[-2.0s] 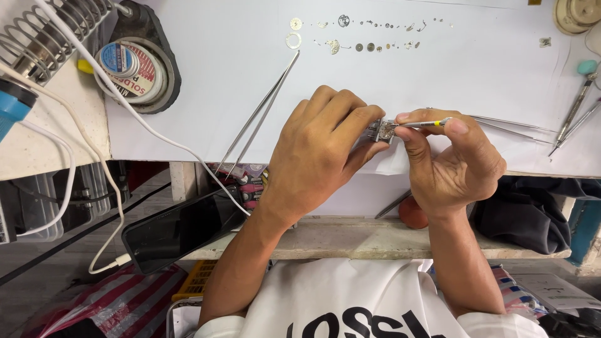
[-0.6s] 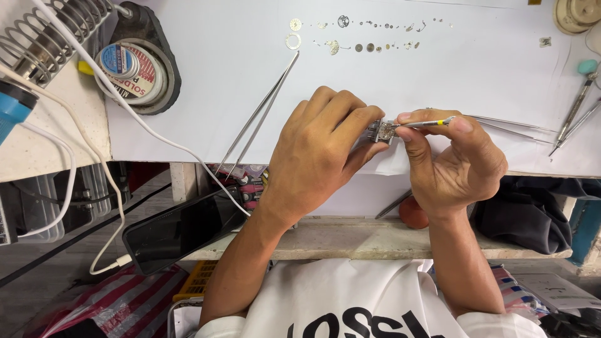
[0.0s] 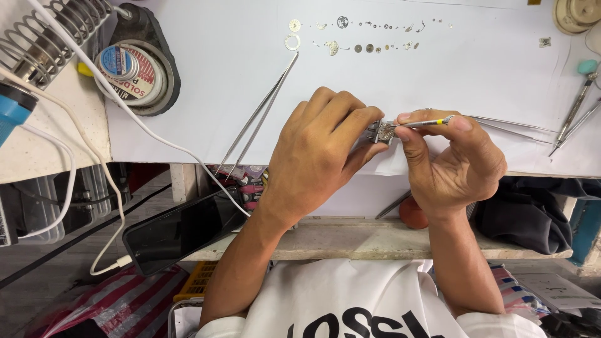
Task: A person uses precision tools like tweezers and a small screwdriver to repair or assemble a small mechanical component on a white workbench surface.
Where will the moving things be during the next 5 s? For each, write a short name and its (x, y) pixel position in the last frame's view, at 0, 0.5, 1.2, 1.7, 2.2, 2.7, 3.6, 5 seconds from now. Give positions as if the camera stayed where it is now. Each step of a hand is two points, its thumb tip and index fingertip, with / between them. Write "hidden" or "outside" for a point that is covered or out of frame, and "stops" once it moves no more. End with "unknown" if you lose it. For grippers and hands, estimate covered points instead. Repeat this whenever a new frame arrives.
small screwdriver with yellow band: (424, 123) (424, 123) (431, 120) (431, 121) (430, 119) (427, 119) (438, 113) hidden
steel tweezers: (507, 127) (507, 127) (507, 127) (507, 127) (507, 127) (507, 127) (507, 127) (528, 142)
right hand: (403, 125)/(455, 122) (404, 125)/(459, 125) (408, 121)/(475, 116) (407, 122)/(474, 117) (404, 121)/(466, 117) (404, 122)/(464, 119) (414, 116)/(484, 103) (462, 136)/(488, 134)

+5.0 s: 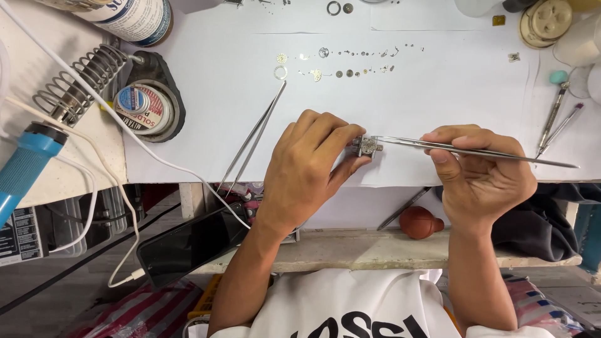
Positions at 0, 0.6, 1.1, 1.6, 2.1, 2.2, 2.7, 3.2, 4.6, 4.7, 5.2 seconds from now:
steel tweezers: (477, 153) (477, 150) (478, 150) (478, 152) (432, 206) (425, 210) (404, 216) (402, 215) (460, 227) (537, 173) (477, 124)
right hand: (438, 149)/(462, 146) (433, 146)/(460, 144) (435, 146)/(461, 145) (436, 147)/(461, 147) (417, 208)/(426, 203) (412, 204)/(418, 207) (402, 204)/(401, 213) (399, 199)/(398, 212) (449, 203)/(458, 215) (537, 172)/(542, 197) (442, 132)/(451, 121)

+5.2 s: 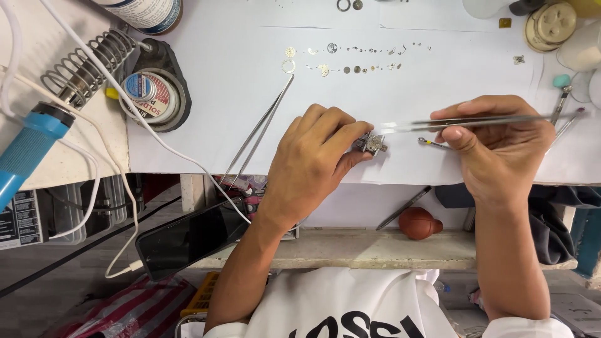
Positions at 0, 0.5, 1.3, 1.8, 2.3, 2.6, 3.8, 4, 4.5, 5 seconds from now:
steel tweezers: (484, 121) (480, 124) (481, 124) (480, 125) (445, 206) (411, 210) (406, 210) (483, 211) (445, 189) (433, 186)
metal holder with watch movement: (373, 143) (373, 142) (374, 142) (374, 142) (373, 142) (373, 143) (373, 144) (373, 145) (349, 115) (352, 118)
left hand: (372, 148)/(365, 130) (373, 147)/(367, 130) (373, 147)/(366, 130) (374, 148)/(367, 129) (374, 147)/(365, 130) (375, 148)/(365, 131) (375, 150)/(366, 132) (376, 152)/(365, 135) (355, 127)/(339, 105) (353, 125)/(342, 110)
right hand: (447, 130)/(456, 119) (429, 132)/(448, 124) (431, 130)/(452, 123) (429, 131)/(450, 124) (427, 196)/(436, 197) (407, 194)/(403, 206) (399, 198)/(397, 204) (464, 204)/(478, 206) (419, 168)/(435, 172) (410, 167)/(422, 172)

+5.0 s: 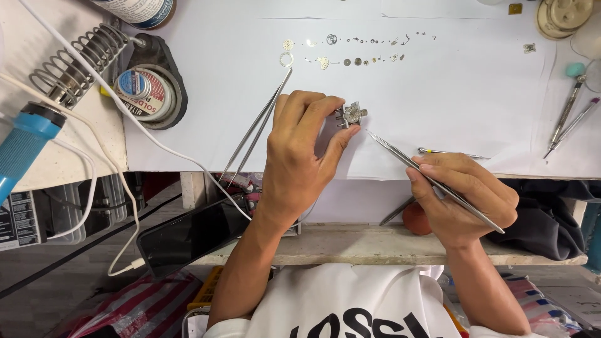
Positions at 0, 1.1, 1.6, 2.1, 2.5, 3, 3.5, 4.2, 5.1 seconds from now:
steel tweezers: (437, 183) (419, 191) (416, 193) (416, 193) (489, 177) (480, 126) (475, 137) stops
metal holder with watch movement: (351, 114) (368, 129) stops
left hand: (352, 121)/(341, 105) (373, 143)/(352, 124) (372, 141)/(352, 125) (374, 142)/(352, 126) (372, 143)/(349, 127) (375, 145)/(351, 123) (372, 142)/(352, 128) stops
right hand: (412, 164)/(425, 168) (406, 182)/(419, 187) (400, 182)/(413, 187) (399, 182)/(413, 187) (465, 184)/(493, 172) (442, 130)/(472, 117) (419, 127)/(439, 131) (417, 129)/(439, 128) (421, 130)/(444, 133)

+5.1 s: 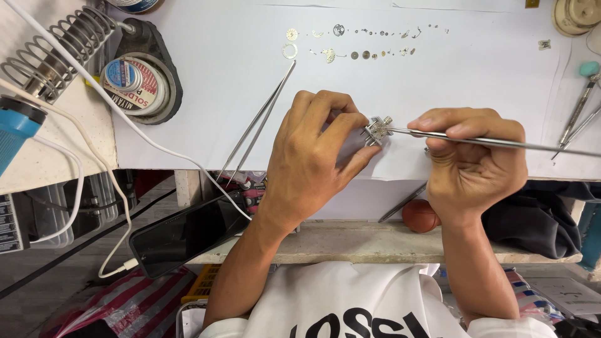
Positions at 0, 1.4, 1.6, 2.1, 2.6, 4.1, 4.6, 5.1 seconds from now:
small screwdriver with yellow band: (450, 155) (450, 155) (450, 155) (450, 155) (450, 155) (427, 117) (418, 125) (414, 122)
steel tweezers: (493, 142) (405, 209) (405, 209) (404, 209) (549, 137) (507, 117) stops
right hand: (435, 131)/(459, 135) (400, 178)/(393, 192) (400, 178)/(396, 193) (400, 176)/(395, 193) (600, 127)/(559, 112) (408, 119)/(477, 104) (404, 123)/(465, 122) (399, 124)/(454, 121)

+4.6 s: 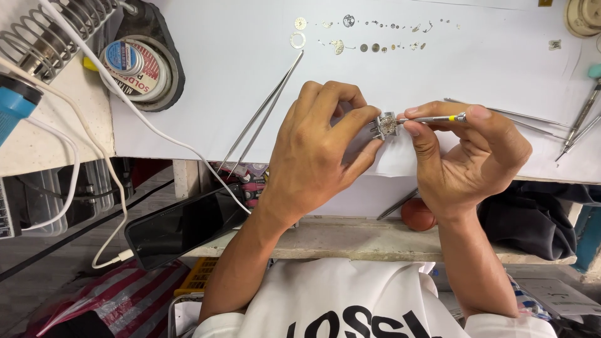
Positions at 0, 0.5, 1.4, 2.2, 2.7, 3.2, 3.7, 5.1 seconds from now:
small screwdriver with yellow band: (432, 119) (428, 116) (425, 108) (419, 110) (420, 109) (418, 109) (466, 129) (468, 147)
metal holder with watch movement: (386, 124) (386, 124) (387, 126) (388, 128) (389, 128) (388, 128) (385, 114) (412, 150)
left hand: (380, 134)/(373, 116) (378, 134)/(371, 116) (380, 135)/(377, 116) (381, 137)/(383, 116) (382, 137)/(383, 116) (382, 137)/(382, 116) (376, 127)/(374, 105) (407, 164)/(403, 133)
right hand: (413, 118)/(478, 118) (408, 119)/(467, 117) (405, 115)/(457, 95) (404, 115)/(447, 97) (405, 115)/(446, 99) (405, 114)/(446, 97) (477, 123)/(484, 121) (519, 123)/(526, 107)

